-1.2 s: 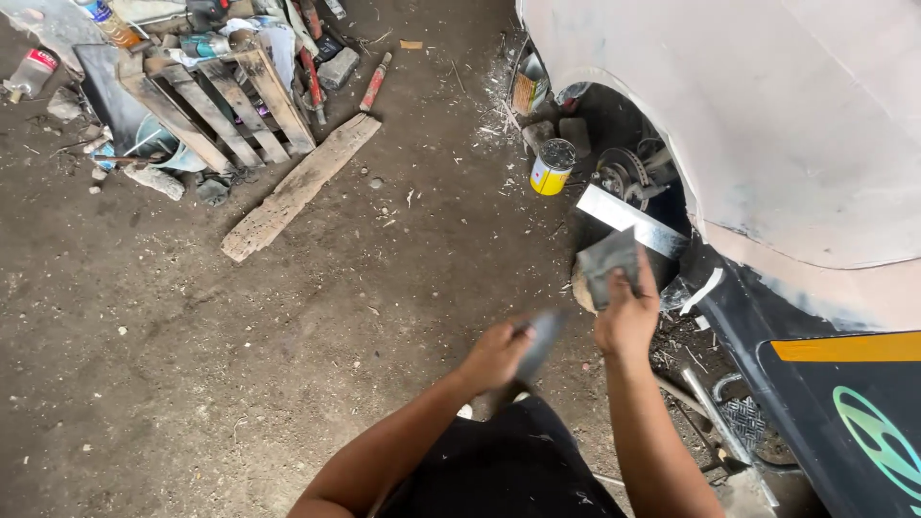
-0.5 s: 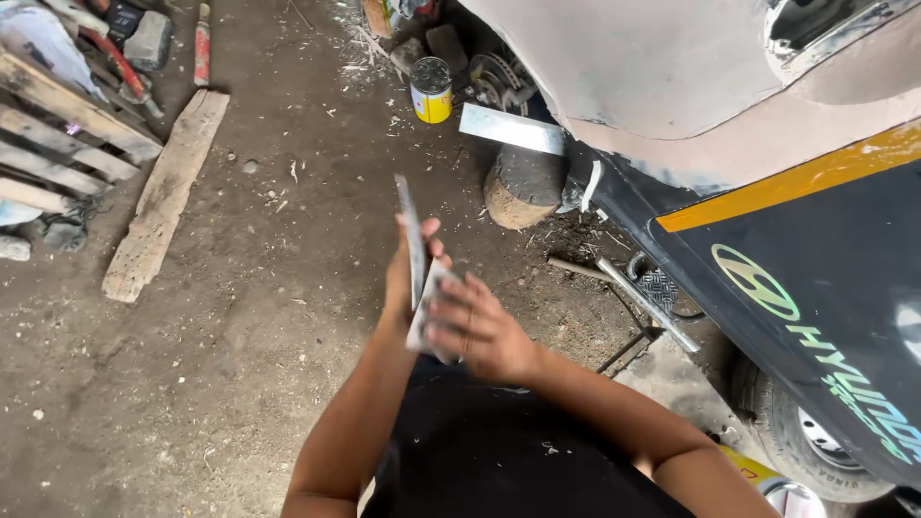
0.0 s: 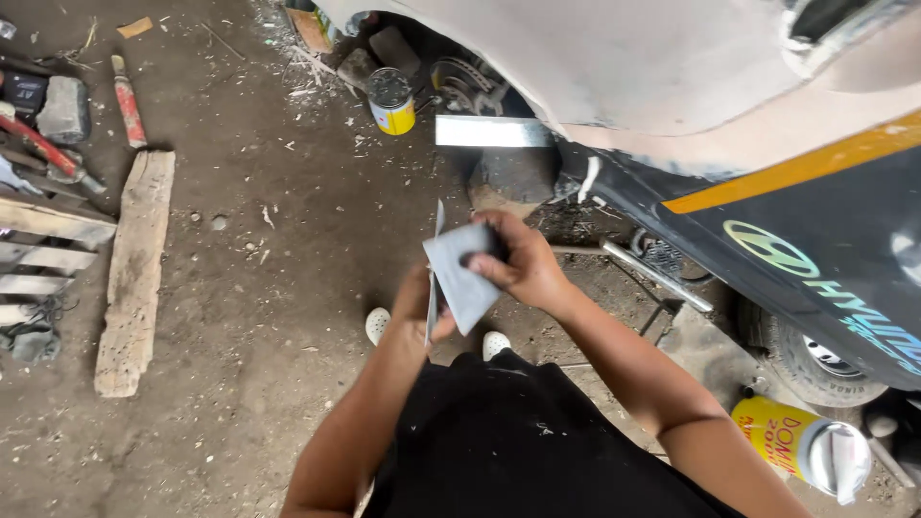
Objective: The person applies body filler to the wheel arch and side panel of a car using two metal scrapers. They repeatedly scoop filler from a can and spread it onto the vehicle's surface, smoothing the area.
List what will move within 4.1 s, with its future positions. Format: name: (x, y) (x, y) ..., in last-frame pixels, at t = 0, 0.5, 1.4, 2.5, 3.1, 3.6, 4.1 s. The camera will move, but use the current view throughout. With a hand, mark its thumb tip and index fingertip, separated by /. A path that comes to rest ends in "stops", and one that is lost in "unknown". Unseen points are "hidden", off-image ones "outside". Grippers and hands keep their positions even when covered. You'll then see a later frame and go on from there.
wide metal filler scraper: (435, 273) (444, 145) (504, 24) (493, 94) (489, 104) (487, 90) (541, 38)
square gray metal scraper: (465, 273) (526, 174) (527, 134) (798, 58) (758, 76) (758, 36) (688, 21)
left hand: (437, 240)/(463, 249) (422, 133)/(428, 136) (492, 22)/(498, 18) (484, 97)/(493, 85) (481, 107)/(489, 97) (475, 94)/(481, 84) (530, 37)/(537, 36)
right hand: (475, 266)/(476, 226) (531, 172)/(544, 158) (523, 161)/(532, 119) (775, 99)/(825, 45) (732, 110)/(766, 59) (750, 71)/(781, 18) (674, 63)/(718, 6)

